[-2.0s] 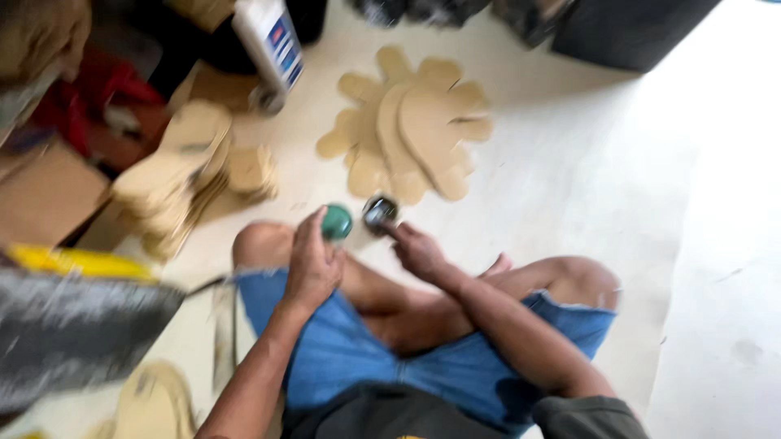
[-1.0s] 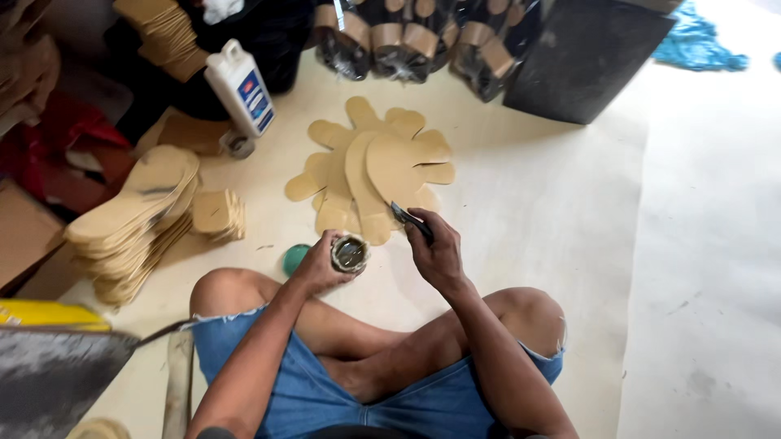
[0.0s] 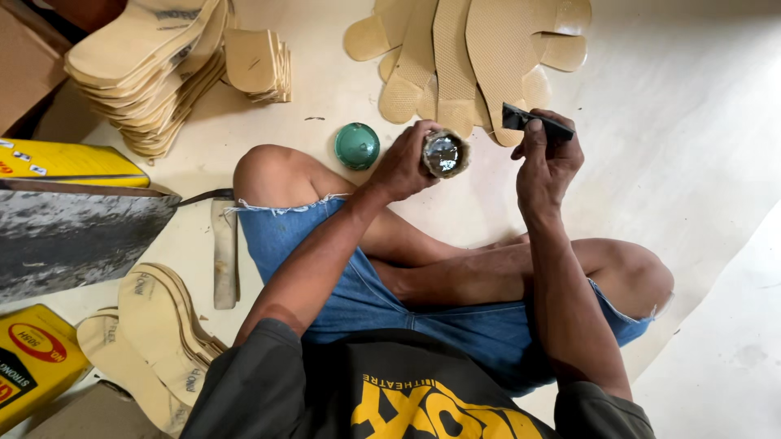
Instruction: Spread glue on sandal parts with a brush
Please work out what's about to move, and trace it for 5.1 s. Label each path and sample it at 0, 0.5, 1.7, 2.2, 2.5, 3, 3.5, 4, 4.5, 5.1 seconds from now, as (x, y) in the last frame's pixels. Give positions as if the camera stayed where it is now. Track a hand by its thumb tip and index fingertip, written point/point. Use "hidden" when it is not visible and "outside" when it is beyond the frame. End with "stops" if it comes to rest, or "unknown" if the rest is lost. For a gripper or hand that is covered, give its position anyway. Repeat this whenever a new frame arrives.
small glue jar: (444, 155) (442, 158) (428, 153) (428, 153) (428, 153) (428, 153) (436, 155) (417, 151) stops
black glue brush: (536, 123) (545, 119) (447, 173) (422, 185) (420, 176) (432, 168) (468, 161) (498, 149) (538, 127) (491, 142)
left hand: (440, 179)/(441, 123) (420, 181)/(432, 123) (411, 148)/(387, 166) outside unknown
right hand: (537, 119)/(533, 113) (547, 116)/(540, 111) (440, 173)/(440, 161) (415, 190)/(415, 174) (413, 181)/(418, 157) (429, 178)/(426, 162) (457, 160)/(459, 154) (486, 152)/(495, 138) (543, 124)/(536, 123) (487, 141)/(490, 127)

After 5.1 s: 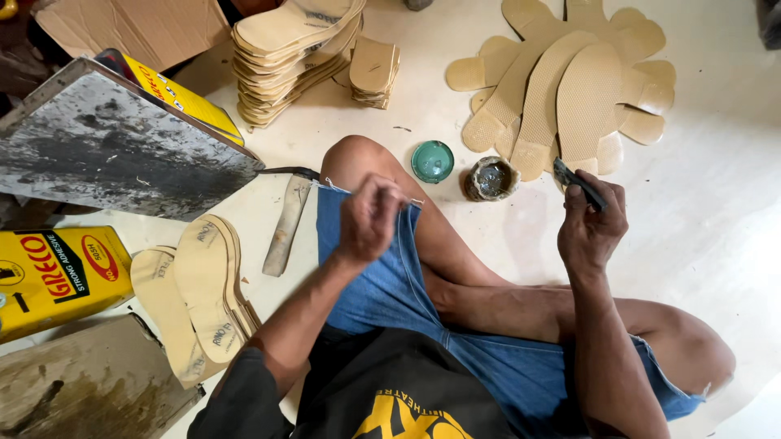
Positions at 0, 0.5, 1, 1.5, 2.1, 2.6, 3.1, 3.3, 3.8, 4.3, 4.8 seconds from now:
black glue brush: (580, 185) (580, 176) (565, 172) (560, 172) (562, 180) (543, 176) (558, 176) (554, 177) (570, 171) (505, 174) (530, 166)
rounded tan heel piece: (372, 65) (372, 65) (372, 65) (372, 65) (372, 65) (372, 65) (372, 65) (372, 65) (364, 51) (368, 196) (400, 204)
left hand: (402, 189)/(406, 197) (391, 91)/(367, 62) (392, 88)/(367, 62) (397, 86)/(372, 61) (345, 103)/(324, 81) (180, 281)/(190, 299) (263, 237)/(240, 215) (346, 133)/(328, 108) (377, 60)/(351, 34) (353, 186)/(366, 159) (375, 196)/(399, 178)
right hand: (577, 183)/(582, 172) (576, 176)/(581, 168) (563, 172)/(566, 166) (560, 176)/(567, 168) (563, 182)/(567, 175) (546, 181)/(542, 178) (558, 180)/(561, 172) (553, 176)/(557, 174) (569, 170)/(566, 170) (496, 181)/(500, 175) (531, 166)/(535, 164)

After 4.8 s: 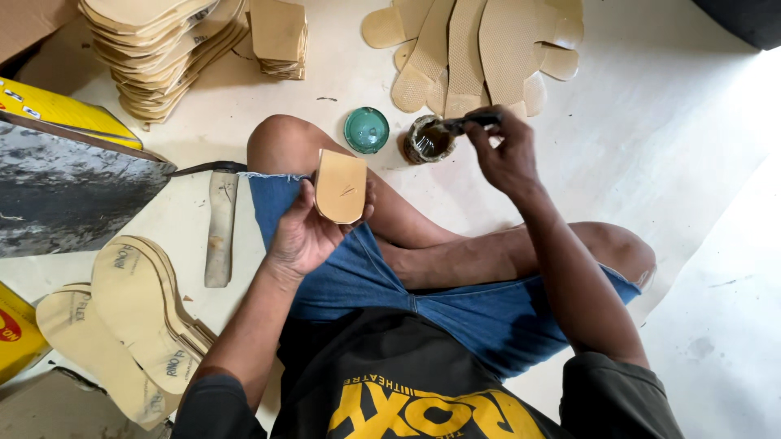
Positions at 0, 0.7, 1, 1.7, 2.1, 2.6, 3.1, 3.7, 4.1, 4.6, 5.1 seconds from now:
black glue brush: (465, 122) (486, 137) (441, 133) (485, 149) (460, 175) (454, 164) (448, 192) (466, 179) (450, 217) (465, 211) (468, 207)
rounded tan heel piece: (340, 187) (353, 190) (356, 195) (374, 173) (410, 178) (414, 200) (406, 194) (409, 200) (400, 193) (394, 193) (395, 189)
left hand: (311, 183)/(333, 158) (314, 182)/(345, 166) (333, 190)/(346, 166) (342, 168)/(368, 154) (378, 166)/(407, 149) (392, 185)/(412, 158) (378, 188)/(395, 160) (382, 203)/(403, 173) (377, 203)/(401, 171) (372, 216)/(391, 174) (370, 203)/(395, 163)
right hand: (466, 122)/(470, 119) (489, 134)/(480, 132) (433, 143)/(434, 136) (479, 160)/(480, 158) (454, 177)/(457, 167) (453, 157)/(456, 154) (448, 184)/(446, 182) (461, 173)/(463, 174) (442, 216)/(455, 200) (458, 198)/(460, 196) (468, 205)/(467, 207)

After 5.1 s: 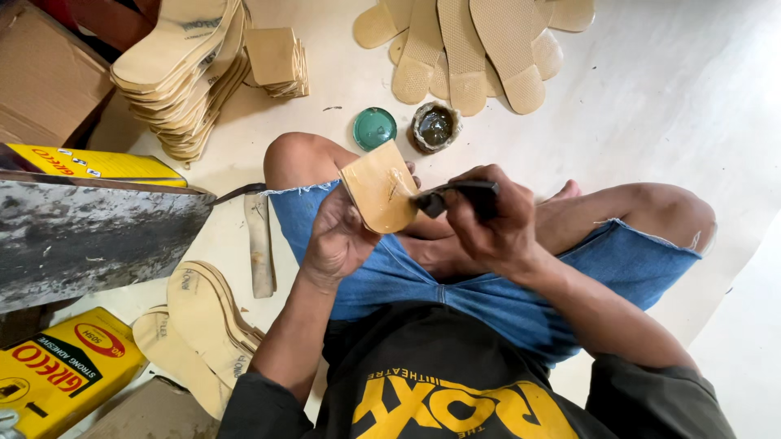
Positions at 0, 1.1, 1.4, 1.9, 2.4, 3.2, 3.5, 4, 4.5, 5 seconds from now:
black glue brush: (454, 194) (453, 177) (459, 178) (455, 200) (463, 162) (450, 203) (458, 193) (466, 172) (480, 122) (435, 145)
rounded tan heel piece: (382, 188) (385, 168) (387, 165) (387, 171) (404, 182) (414, 196) (417, 195) (403, 182) (348, 167) (353, 176)
left hand: (357, 207)/(379, 163) (369, 190)/(375, 148) (386, 200)/(360, 135) (393, 203)/(359, 140) (421, 215)/(378, 154) (401, 225)/(402, 174) (398, 204)/(408, 169) (385, 188)/(399, 157) (346, 177)/(344, 151) (335, 176)/(357, 165)
right hand: (453, 192)/(453, 194) (457, 173)/(453, 172) (450, 202)/(450, 199) (455, 192)/(452, 192) (464, 162)/(458, 169) (442, 195)/(435, 189) (455, 190)/(446, 183) (470, 169)/(461, 168) (478, 118)/(474, 122) (437, 142)/(454, 155)

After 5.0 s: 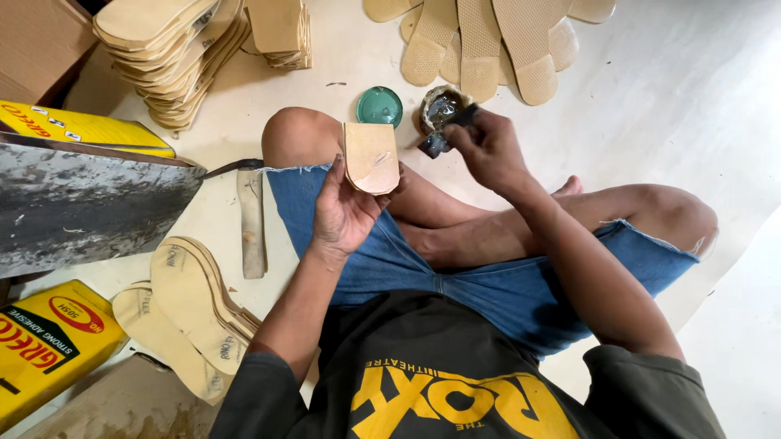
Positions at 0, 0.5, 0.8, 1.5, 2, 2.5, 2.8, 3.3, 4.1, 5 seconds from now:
black glue brush: (448, 130) (433, 203) (499, 121) (491, 148) (776, 33) (760, 53) (744, 58) (694, 48) (452, 109) (501, 101)
rounded tan heel piece: (371, 157) (407, 164) (403, 182) (395, 160) (478, 47) outside outside outside stops
squarish tan heel piece: (275, 24) (275, 24) (275, 24) (275, 24) (275, 24) (275, 24) (275, 24) (275, 24) (271, 98) (383, 147)
left hand: (344, 155)/(367, 145) (374, 159)/(398, 148) (367, 171)/(390, 158) (360, 138)/(390, 129) (423, 20)/(451, 23) outside outside outside (274, 87)/(259, 66) (348, 147)/(371, 115)
right hand: (451, 127)/(466, 142) (425, 197)/(427, 193) (503, 121)/(501, 118) (487, 146)/(475, 135) outside/(764, 50) (760, 56)/(777, 42) (728, 67)/(755, 47) (687, 53)/(703, 40) (452, 118)/(451, 107) (498, 108)/(496, 102)

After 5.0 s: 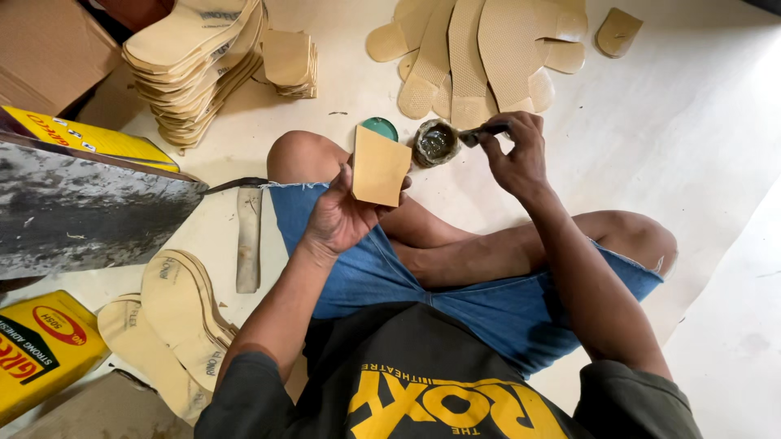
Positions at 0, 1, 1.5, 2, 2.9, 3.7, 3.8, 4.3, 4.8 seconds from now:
black glue brush: (486, 132) (484, 133) (486, 145) (479, 162) (489, 149) (460, 222) (480, 172) (481, 174) (476, 186)
squarish tan heel piece: (379, 166) (425, 184) (420, 176) (410, 174) (418, 176) (419, 171) (424, 174) (418, 173) (409, 166)
left hand: (348, 164)/(370, 138) (393, 175)/(416, 141) (386, 180)/(407, 141) (380, 181)/(403, 147) (392, 187)/(413, 147) (396, 174)/(415, 156) (396, 174)/(417, 154) (388, 172)/(412, 158) (383, 168)/(408, 152)
right hand: (484, 137)/(482, 132) (480, 128)/(482, 121) (490, 138)/(488, 137) (475, 158)/(477, 157) (484, 149)/(479, 151) (452, 216)/(442, 213) (476, 170)/(469, 161) (481, 166)/(478, 166) (470, 178)/(465, 176)

